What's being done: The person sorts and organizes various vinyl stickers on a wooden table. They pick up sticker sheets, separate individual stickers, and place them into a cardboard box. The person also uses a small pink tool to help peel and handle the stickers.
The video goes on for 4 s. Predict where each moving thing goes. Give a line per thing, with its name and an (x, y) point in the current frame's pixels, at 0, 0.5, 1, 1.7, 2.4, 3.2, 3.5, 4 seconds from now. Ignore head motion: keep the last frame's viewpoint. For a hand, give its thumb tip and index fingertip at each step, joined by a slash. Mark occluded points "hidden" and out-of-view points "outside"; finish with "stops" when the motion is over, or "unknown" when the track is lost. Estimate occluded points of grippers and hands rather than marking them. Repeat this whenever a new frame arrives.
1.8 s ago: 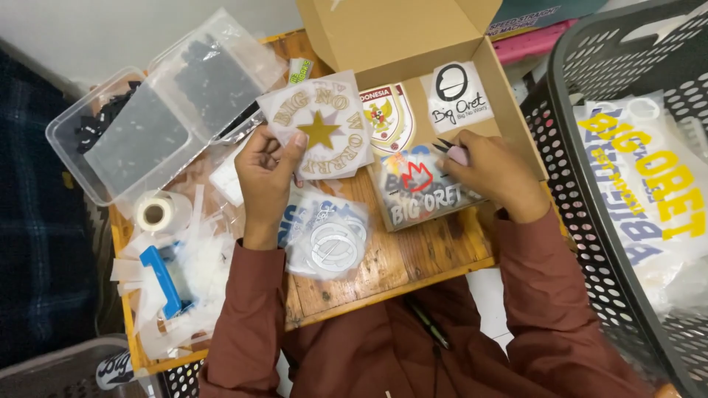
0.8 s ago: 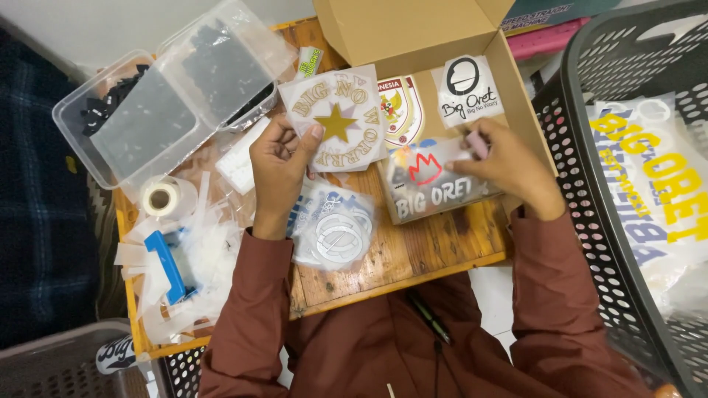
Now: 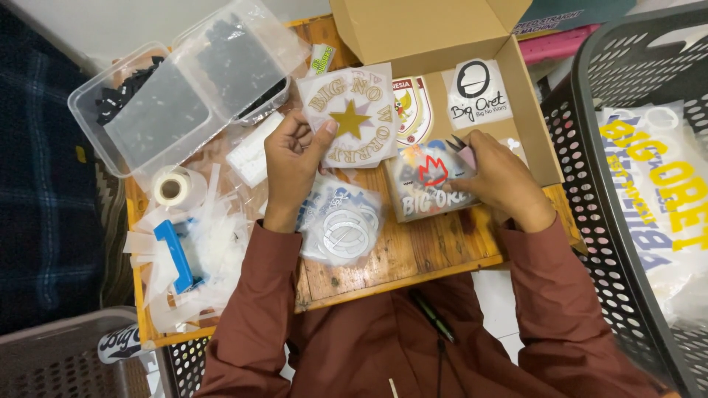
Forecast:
pink thread snips: (465, 154) (465, 154) (460, 160) (481, 150) (527, 119) (480, 134) (468, 143) (489, 140)
Big Oret red crown sticker: (436, 181) (436, 182) (435, 181) (438, 182) (464, 130) (440, 169) (437, 182) (442, 183)
right hand: (450, 189)/(465, 156) (450, 187)/(462, 152) (457, 186)/(463, 157) (456, 174)/(464, 144) (491, 126)/(502, 117) (456, 164)/(459, 140) (453, 167)/(458, 150) (460, 156)/(461, 145)

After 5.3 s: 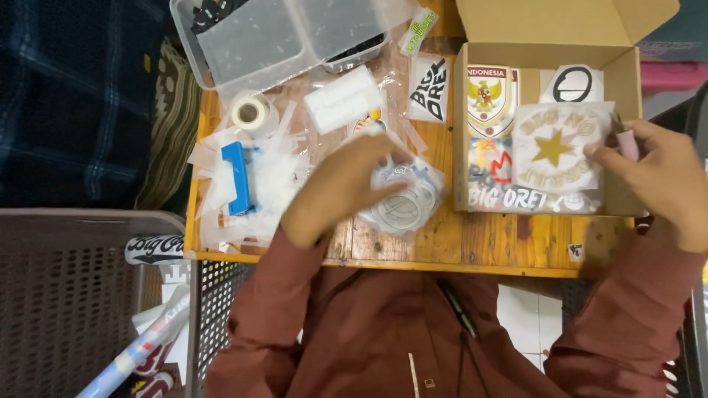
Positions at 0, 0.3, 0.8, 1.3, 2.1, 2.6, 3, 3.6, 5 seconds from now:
gold star sticker sheets: (553, 147) (532, 152) (522, 149) (515, 150) (505, 151) stops
pink thread snips: (627, 144) (586, 142) (502, 143) (384, 84) (341, 149) stops
stack of black ring logo stickers: (403, 202) (403, 202) (389, 206) (389, 204) (363, 195) (366, 194) (368, 194) (351, 172) (368, 167)
left hand: (406, 187)/(410, 166) (387, 228)/(398, 180) (373, 232)/(380, 197) (376, 241)/(378, 202) (345, 220)/(343, 185) (361, 225)/(349, 181) (349, 209)/(353, 189) (333, 186)/(332, 176) (337, 184)/(347, 181)
right hand: (591, 153)/(599, 140) (567, 151)/(570, 144) (486, 162)/(493, 108) (406, 105)/(412, 84) (404, 217)/(385, 180) (388, 223)/(391, 183) (377, 223)/(382, 170) (374, 184)/(382, 164) (397, 163)/(410, 140)

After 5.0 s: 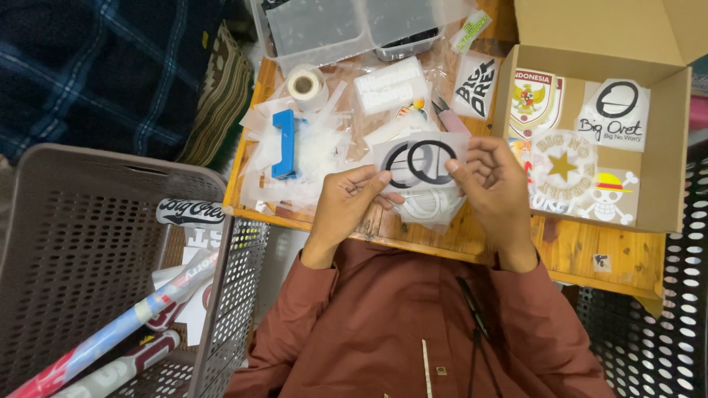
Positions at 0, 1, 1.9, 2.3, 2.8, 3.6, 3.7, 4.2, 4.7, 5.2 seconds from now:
stack of black ring logo stickers: (421, 164) (412, 167) (428, 172) (431, 165) (431, 152) (433, 156) (432, 155) (436, 166) (445, 164) (442, 166)
left hand: (390, 175)/(399, 174) (389, 168)/(386, 159) (396, 184)/(389, 173) (397, 177)/(397, 165) (422, 194)/(412, 179) (405, 184)/(395, 154) (411, 184)/(401, 151) (417, 192)/(401, 141) (419, 194)/(408, 144) (416, 186)/(406, 143)
right hand: (451, 164)/(466, 144) (432, 182)/(434, 182) (455, 168)/(468, 153) (473, 161)/(473, 148) (465, 163)/(462, 166) (456, 176)/(472, 160) (454, 174)/(473, 157) (440, 182)/(468, 146) (445, 178)/(469, 147) (463, 176)/(468, 156)

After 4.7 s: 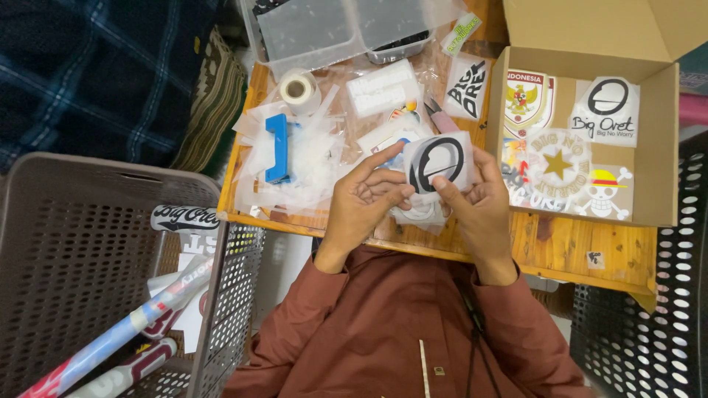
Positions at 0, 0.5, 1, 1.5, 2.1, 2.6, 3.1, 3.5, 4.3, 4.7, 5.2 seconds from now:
stack of black ring logo stickers: (437, 164) (434, 166) (489, 149) (475, 161) (493, 152) (453, 164) (442, 167) (486, 153) (487, 157) (473, 161) (467, 159)
black ring logo sticker: hidden hidden (416, 201) (415, 199) (396, 162) (404, 161) (441, 167) hidden hidden hidden hidden
black ring logo sticker: hidden hidden hidden hidden hidden hidden hidden (417, 196) (411, 192) (403, 149) (420, 145)
left hand: (412, 193)/(399, 144) (408, 186)/(398, 143) (407, 227)/(418, 184) (410, 211)/(409, 206) (382, 170)/(375, 167) (390, 154)/(384, 149) (418, 160)/(418, 146) (406, 220)/(414, 182) (393, 191)/(393, 184) (374, 143)/(376, 135) (414, 177)/(389, 128)
right hand: (437, 177)/(460, 146) (455, 175)/(459, 155) (500, 159)/(509, 145) (487, 169)/(494, 155) (504, 164)/(512, 153) (466, 175)/(472, 162) (451, 178)/(456, 162) (495, 167)/(503, 154) (495, 168)/(505, 156) (481, 172)/(487, 160) (474, 174)/(478, 163)

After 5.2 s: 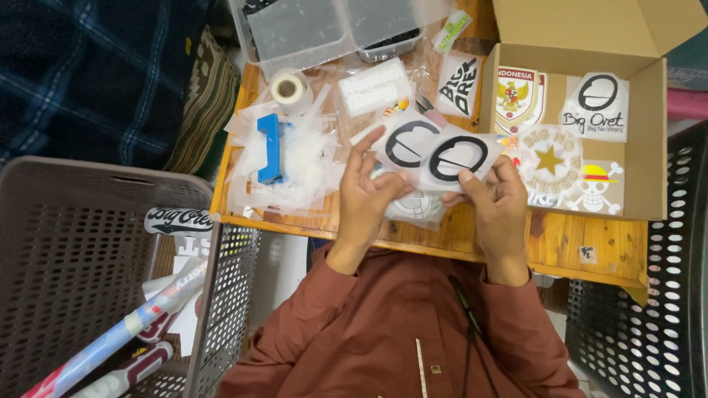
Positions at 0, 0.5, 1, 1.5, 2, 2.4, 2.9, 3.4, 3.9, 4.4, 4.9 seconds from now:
stack of black ring logo stickers: (459, 158) (448, 160) (405, 170) (427, 150) (462, 141) (469, 140) (452, 138) (436, 160) (451, 151) (423, 167) (450, 163)
black ring logo sticker: (413, 145) (417, 161) hidden hidden hidden hidden hidden hidden hidden hidden hidden
black ring logo sticker: hidden hidden hidden hidden (403, 184) (395, 145) (424, 174) (416, 195) (438, 165) hidden hidden
left hand: (407, 177)/(381, 129) (427, 192)/(404, 140) (394, 177)/(400, 150) (406, 174)/(395, 143) (398, 201)/(399, 155) (387, 157)/(393, 157) (405, 178)/(416, 180) (413, 174)/(405, 189) (422, 180)/(409, 136) (422, 171)/(424, 159) (399, 222)/(403, 185)
right hand: (466, 174)/(470, 162) (454, 174)/(465, 162) (419, 179)/(420, 152) (444, 156)/(437, 154) (484, 157)/(480, 144) (492, 155)/(512, 122) (471, 163)/(459, 153) (439, 186)/(445, 166) (466, 166)/(476, 149) (443, 175)/(459, 138) (469, 166)/(469, 150)

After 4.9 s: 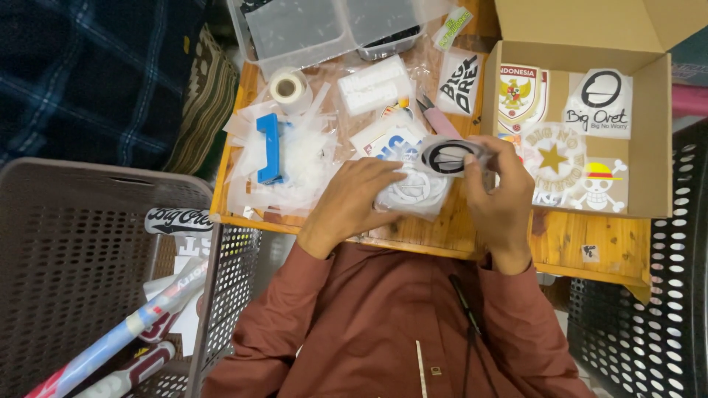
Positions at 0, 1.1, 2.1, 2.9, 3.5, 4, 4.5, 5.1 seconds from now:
stack of black ring logo stickers: (452, 156) (469, 132) (448, 119) (439, 122) (432, 120) (435, 118) (406, 143) (402, 151)
black ring logo sticker: (407, 189) (407, 181) (403, 145) (389, 127) (364, 113) (408, 125) hidden hidden
open cardboard box: (579, 129) (586, 121) (597, 96) (590, 94) stops
left hand: (401, 215)/(405, 178) (390, 188)/(391, 187) (384, 145)/(374, 141) (367, 130)/(370, 125) (365, 132)/(372, 124) (412, 139)/(400, 137) (401, 151)/(393, 137) (402, 158)/(396, 137)
right hand: (472, 159)/(472, 142) (488, 130)/(510, 99) (468, 117)/(471, 108) (458, 119)/(454, 107) (453, 118)/(458, 97) (452, 121)/(457, 105) (425, 147)/(440, 104) (411, 172)/(423, 123)

